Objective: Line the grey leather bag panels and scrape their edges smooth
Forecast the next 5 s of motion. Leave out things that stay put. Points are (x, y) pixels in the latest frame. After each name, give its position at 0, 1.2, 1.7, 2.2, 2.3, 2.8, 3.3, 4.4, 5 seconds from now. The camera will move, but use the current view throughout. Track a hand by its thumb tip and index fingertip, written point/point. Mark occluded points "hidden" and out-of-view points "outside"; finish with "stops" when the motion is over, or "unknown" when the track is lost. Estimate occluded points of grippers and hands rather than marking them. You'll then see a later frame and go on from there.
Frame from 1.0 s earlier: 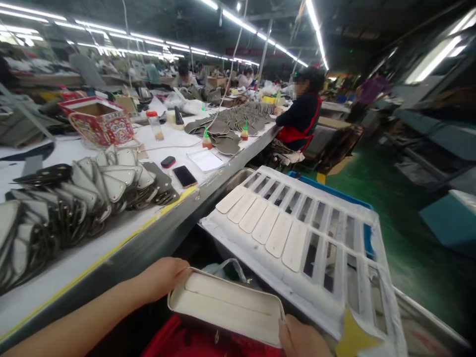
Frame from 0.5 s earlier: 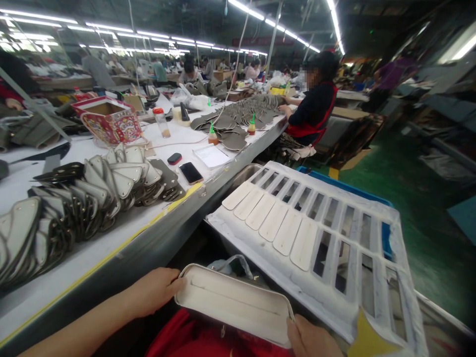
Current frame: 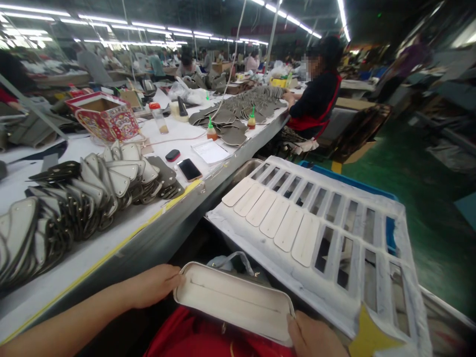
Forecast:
grey leather bag with white lining: (234, 302) (234, 305) (235, 298) (216, 297) (217, 300) (216, 298) (216, 294) (222, 302) (237, 317)
right hand: (295, 317)/(292, 335) (293, 325)/(292, 335) (289, 314)/(291, 333) (288, 319)/(296, 340) (290, 317)/(295, 338) (288, 310)/(290, 336) (280, 309)/(291, 328) (285, 316)/(292, 319) (285, 306)/(287, 313)

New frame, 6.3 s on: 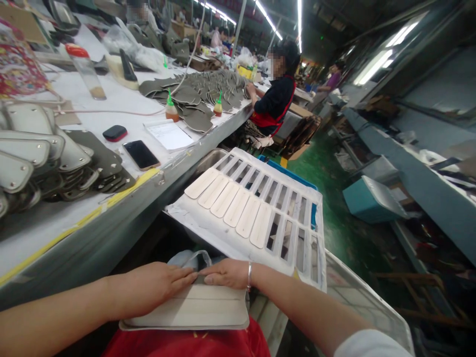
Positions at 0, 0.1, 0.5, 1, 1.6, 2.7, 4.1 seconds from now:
grey leather bag with white lining: (187, 302) (187, 303) (185, 303) (197, 308) (188, 314) (186, 305) (187, 290)
left hand: (172, 288)/(199, 279) (162, 287)/(191, 278) (132, 294)/(165, 276) (163, 312)/(189, 295) (211, 337)/(212, 342) (213, 323)/(213, 325) (164, 302)/(162, 304)
right hand: (207, 281)/(195, 279) (199, 280)/(187, 278) (160, 278)/(155, 276) (230, 301)/(222, 279) (246, 339)/(241, 342) (236, 318)/(234, 354) (193, 293)/(176, 321)

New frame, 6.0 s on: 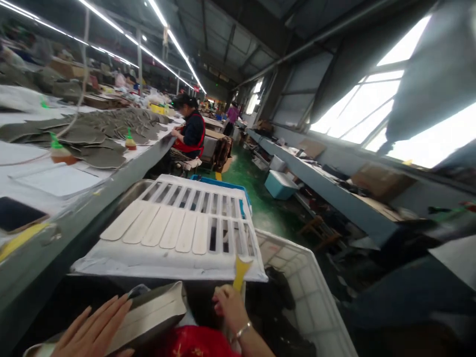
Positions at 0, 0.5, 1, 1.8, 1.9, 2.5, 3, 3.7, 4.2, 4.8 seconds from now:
grey leather bag with white lining: hidden (120, 326) (132, 324) (150, 285) (150, 289) (158, 293) (159, 291) (167, 305) (137, 326) (103, 343)
yellow plastic scraper: (240, 271) (241, 267) (228, 276) (196, 299) (193, 299) (189, 291) (190, 293) (194, 307) (220, 319) (201, 338)

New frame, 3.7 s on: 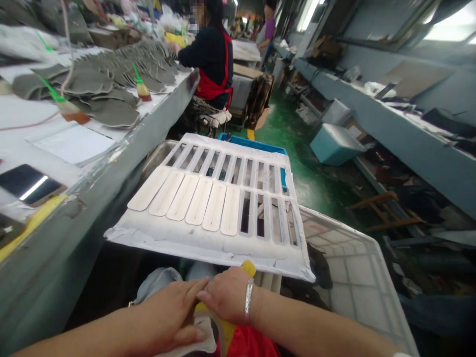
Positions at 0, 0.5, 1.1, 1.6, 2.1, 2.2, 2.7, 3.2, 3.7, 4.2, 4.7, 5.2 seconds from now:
grey leather bag with white lining: (186, 343) outside outside outside outside outside outside outside outside outside (104, 356) outside
yellow plastic scraper: (225, 312) outside outside outside outside outside outside (241, 324) (233, 297) (232, 286) (218, 269) (165, 291)
left hand: (201, 338)/(215, 285) (202, 313)/(199, 322) outside/(190, 294) (189, 355)/(194, 292) (177, 346)/(194, 292) (169, 350)/(194, 293) (171, 354)/(186, 291) (174, 348)/(189, 302) (183, 347)/(192, 300) (187, 356)/(195, 303) outside/(194, 299) unknown
right hand: (198, 292)/(213, 295) (251, 325)/(250, 351) outside outside (208, 348)/outside (204, 346)/outside (194, 351)/(200, 348) (230, 315)/(226, 303) (224, 284)/(221, 279) (219, 276)/(217, 271) (208, 258)/(206, 261) unknown

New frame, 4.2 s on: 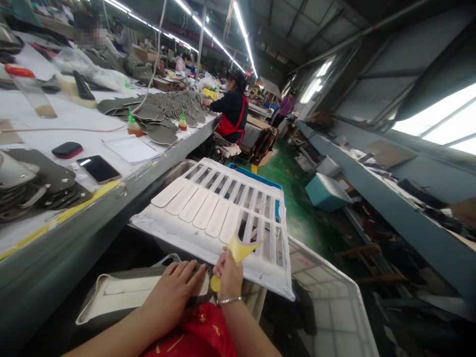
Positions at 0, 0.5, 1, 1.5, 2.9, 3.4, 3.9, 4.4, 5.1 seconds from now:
grey leather bag with white lining: (141, 292) (143, 283) (132, 286) (119, 289) hidden (144, 282) (142, 286) (146, 296) (149, 295)
yellow plastic scraper: (234, 255) (225, 247) (191, 249) (147, 252) (118, 259) (129, 265) (158, 267) outside outside
right hand: (228, 245)/(224, 247) (219, 238)/(216, 242) unknown

